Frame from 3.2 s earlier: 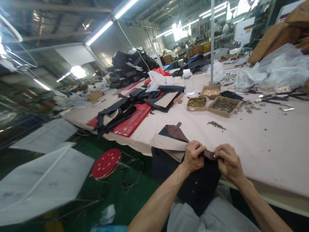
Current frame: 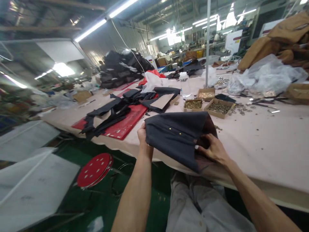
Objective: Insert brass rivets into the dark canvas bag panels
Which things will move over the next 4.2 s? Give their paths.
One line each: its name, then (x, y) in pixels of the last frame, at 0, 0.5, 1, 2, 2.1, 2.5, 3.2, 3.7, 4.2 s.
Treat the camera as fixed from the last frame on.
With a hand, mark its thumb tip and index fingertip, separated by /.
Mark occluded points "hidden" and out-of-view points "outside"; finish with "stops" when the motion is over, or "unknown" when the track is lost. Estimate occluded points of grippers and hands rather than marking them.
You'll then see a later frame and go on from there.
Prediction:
right hand: (199, 147)/(201, 139) (196, 151)/(194, 139) (196, 149)/(195, 140) (211, 149)/(204, 146) (207, 149)/(203, 148) (204, 146)/(203, 148) (208, 146)/(206, 144) (208, 146)/(207, 144) unknown

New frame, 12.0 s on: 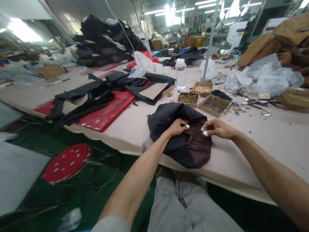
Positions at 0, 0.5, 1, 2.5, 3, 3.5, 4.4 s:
dark canvas bag with brown lining: (180, 134) (174, 131) (178, 134) (169, 140) (169, 142) stops
left hand: (188, 127)/(187, 129) (183, 123)/(185, 124) (184, 127)/(184, 127) (183, 140)/(180, 138) (193, 144)/(189, 146) unknown

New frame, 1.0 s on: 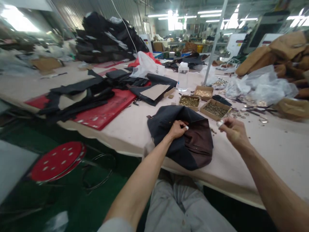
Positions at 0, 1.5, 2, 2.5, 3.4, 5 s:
dark canvas bag with brown lining: (181, 136) (173, 141) (172, 144) (172, 145) (171, 146) (171, 149)
left hand: (186, 129)/(187, 129) (187, 142)/(184, 140) (196, 147)/(192, 148) unknown

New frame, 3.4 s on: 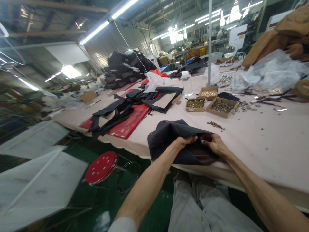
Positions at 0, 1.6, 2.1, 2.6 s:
right hand: (204, 143)/(201, 140) (207, 147)/(204, 145) stops

